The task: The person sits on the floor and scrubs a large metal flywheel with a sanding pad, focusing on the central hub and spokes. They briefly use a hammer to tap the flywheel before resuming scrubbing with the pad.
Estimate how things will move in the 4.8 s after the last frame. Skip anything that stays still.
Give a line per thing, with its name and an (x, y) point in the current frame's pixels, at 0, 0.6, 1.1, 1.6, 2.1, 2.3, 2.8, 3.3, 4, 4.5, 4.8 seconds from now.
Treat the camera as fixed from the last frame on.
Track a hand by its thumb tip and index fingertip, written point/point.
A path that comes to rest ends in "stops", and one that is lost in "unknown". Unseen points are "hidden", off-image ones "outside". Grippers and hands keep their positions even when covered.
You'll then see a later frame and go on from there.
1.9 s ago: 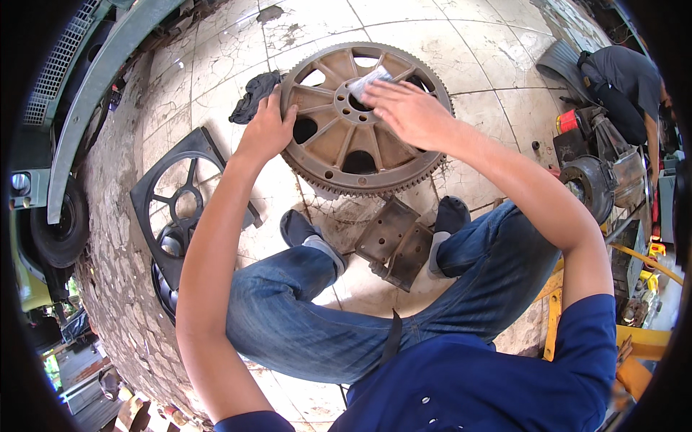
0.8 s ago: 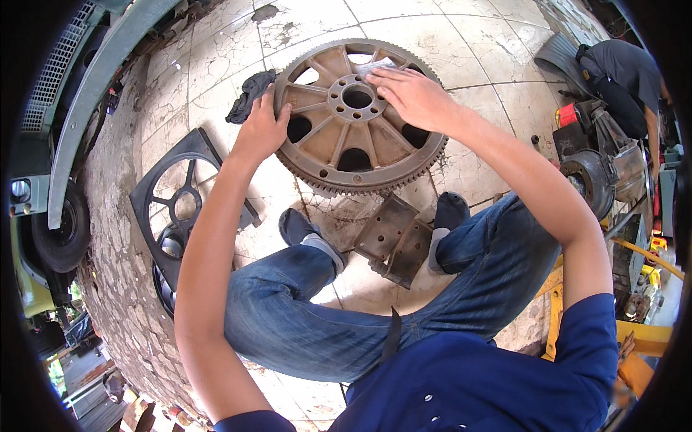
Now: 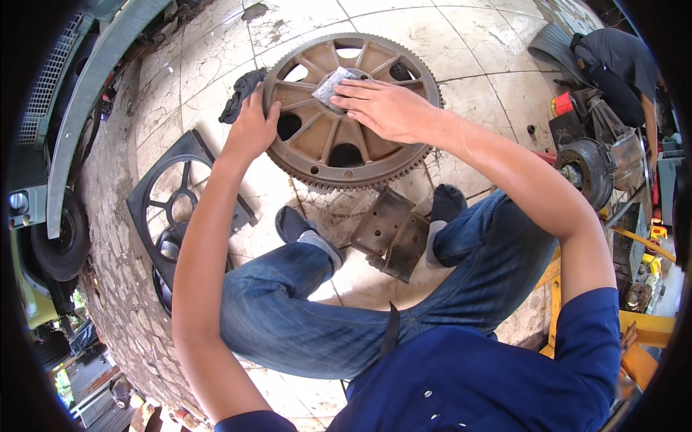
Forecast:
sandpaper piece, red with grey backing: (335, 87) (349, 72) (341, 84) (372, 66) (359, 130) (353, 163) hidden hidden (378, 87) (510, 115) (512, 182)
wire brush with wooden handle: hidden hidden hidden hidden hidden hidden (496, 202) (496, 202) (496, 202) (496, 202) (488, 214)
left hand: (275, 102)/(255, 84) (276, 101)/(257, 83) (276, 102)/(255, 83) (271, 103)/(255, 84) (266, 100)/(253, 79) (274, 91)/(268, 70) (297, 100)/(294, 79) (267, 110)/(278, 85) (342, 105)/(360, 88) (478, 118)/(498, 116) (498, 172)/(507, 174)
right hand: (353, 110)/(336, 92) (356, 101)/(342, 83) (359, 107)/(342, 89) (382, 75)/(373, 61) (376, 114)/(364, 102) (378, 192)/(359, 175) (389, 79)/(371, 65) (404, 90)/(395, 80) (419, 89)/(401, 71) (520, 175)/(511, 171) (484, 226)/(495, 222)

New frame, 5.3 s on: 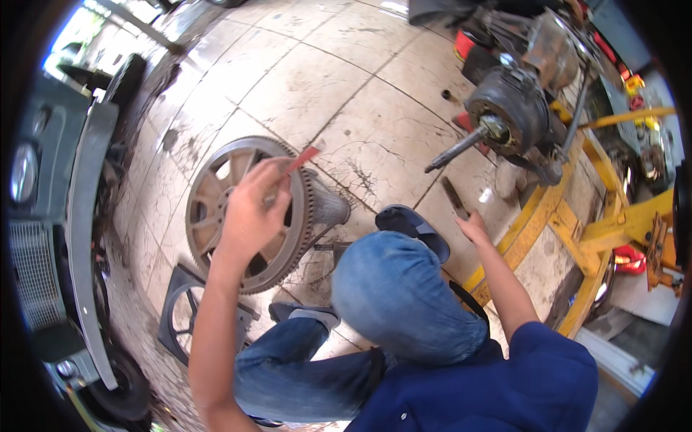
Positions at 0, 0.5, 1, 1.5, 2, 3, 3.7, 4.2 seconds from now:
sandpaper piece, red with grey backing: (303, 159) (188, 209) (193, 224) (197, 221) (197, 221) (201, 218) stops
wire brush with wooden handle: (455, 200) (451, 103) (274, 224) (273, 213) (251, 220) (268, 239) (252, 224) (273, 243)
left hand: (280, 179)/(284, 167) (185, 219)/(181, 211) (197, 238)/(194, 231) (200, 236)/(195, 227) (201, 236)/(198, 231) (205, 233)/(201, 225) (207, 233)/(206, 224) (208, 233)/(208, 225)
right hand: (456, 219)/(469, 211) (492, 135)/(488, 113) (317, 210)/(279, 205) (309, 189)/(278, 192) (297, 203)/(268, 202) (319, 233)/(280, 220) (309, 222)/(269, 207) (324, 246)/(287, 226)

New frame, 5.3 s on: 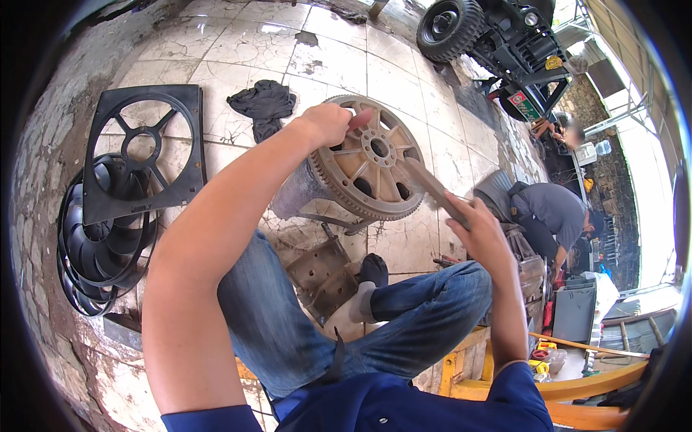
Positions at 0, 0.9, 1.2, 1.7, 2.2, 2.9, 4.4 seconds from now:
sandpaper piece, red with grey backing: (360, 119) (359, 120) (355, 120) (353, 121) (352, 120) (354, 121) (344, 145)
wire brush with wooden handle: (435, 190) (444, 180) (437, 176) (424, 192) (411, 181) (427, 181) (435, 197)
left hand: (343, 130)/(339, 127) (344, 131)/(339, 126) (340, 130)/(337, 126) (337, 131)/(334, 123) (339, 131)/(335, 125) (339, 131)/(338, 124) (329, 150)/(330, 142)
right hand: (448, 231)/(444, 201) (458, 216)/(453, 188) (450, 216)/(448, 189) (438, 221)/(435, 195) (430, 214)/(429, 188) (427, 210)/(430, 186) (416, 206)/(424, 182)

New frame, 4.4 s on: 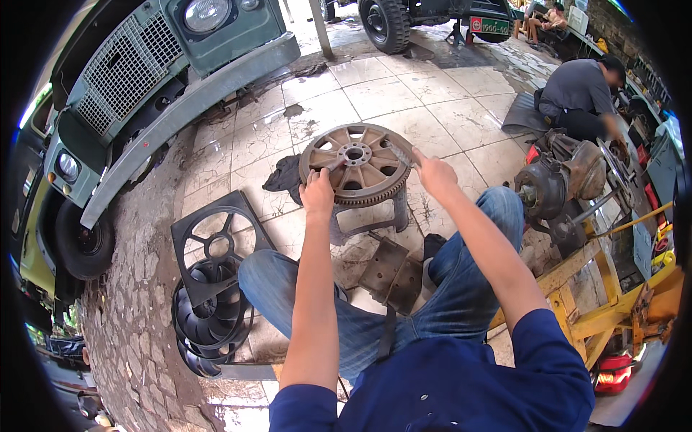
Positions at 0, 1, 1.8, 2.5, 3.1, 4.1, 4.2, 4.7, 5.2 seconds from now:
sandpaper piece, red with grey backing: (333, 166) (330, 146) (343, 171) (338, 145) (362, 148) (357, 162) (359, 156) (358, 176) (360, 173)
wire brush with wooden handle: (403, 156) (411, 119) (431, 168) (420, 181) stops
left hand: (325, 176)/(324, 171) (322, 149)/(319, 143) (332, 165)/(329, 164) (330, 144)/(332, 143) (324, 168)/(335, 156) (319, 173)/(339, 158) stops
right hand: (408, 172)/(403, 151) (423, 136)/(422, 115) (443, 179)/(444, 171) (413, 151)/(407, 134) (380, 154)/(364, 147) (376, 166)/(359, 161) (379, 166)/(359, 160) (381, 175)/(360, 176) (383, 179)/(362, 182)

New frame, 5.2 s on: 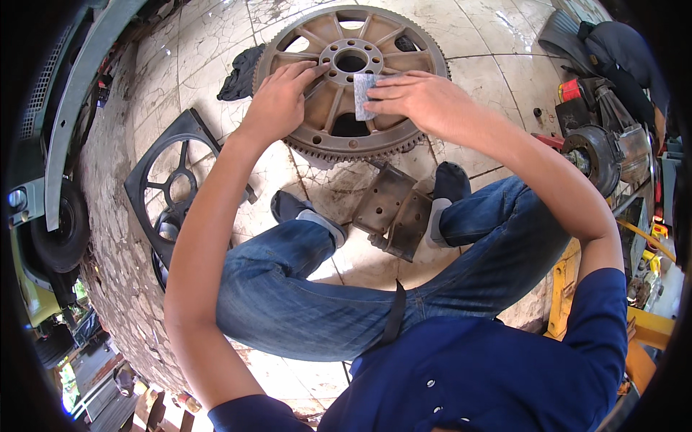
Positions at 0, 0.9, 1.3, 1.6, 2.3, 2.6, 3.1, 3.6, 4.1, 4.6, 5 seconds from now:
sandpaper piece, red with grey backing: (365, 96) (362, 112) (360, 95) (358, 94) (359, 100) (357, 99) (370, 57) (372, 56) (363, 67) (372, 58) (361, 69)
left hand: (296, 91)/(326, 64) (314, 96)/(327, 67) (315, 88)/(326, 66) (314, 88)/(325, 66) (315, 88)/(324, 66) (314, 88)/(326, 66) (301, 82)/(307, 68) (287, 80)/(282, 64) (286, 80)/(283, 68) stops
right hand: (406, 110)/(369, 111) (395, 121)/(367, 115) (391, 114)/(365, 105) (387, 115)/(364, 105) (387, 117)/(363, 109) (387, 117)/(362, 106) (408, 70)/(371, 60) (399, 74)/(369, 63) (396, 82)/(367, 68) (405, 79)/(374, 63) (398, 85)/(364, 71)

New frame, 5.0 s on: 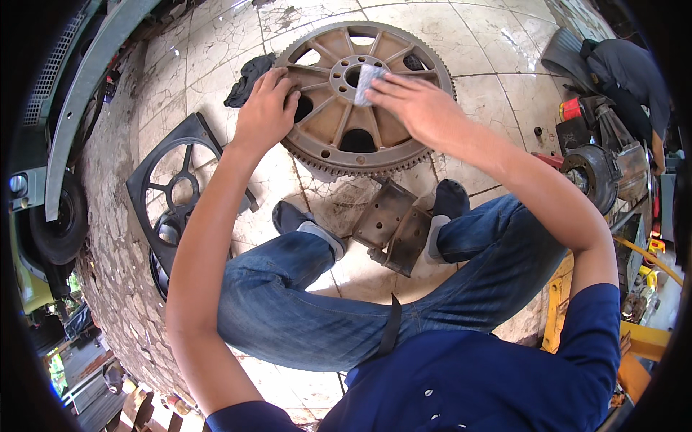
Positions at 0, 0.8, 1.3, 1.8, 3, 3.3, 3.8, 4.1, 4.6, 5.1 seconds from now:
sandpaper piece, red with grey backing: (369, 85) (363, 90) (366, 80) (359, 55) (361, 85) (374, 79) (356, 87) (356, 77) (333, 80) (367, 77)
right hand: (404, 102)/(372, 87) (401, 106)/(367, 92) (395, 96)/(367, 83) (382, 75)/(356, 60) (393, 103)/(362, 89) (402, 105)/(374, 87) (387, 103)/(360, 89) (390, 91)/(362, 75) (366, 93)/(336, 80) (395, 93)/(368, 78)

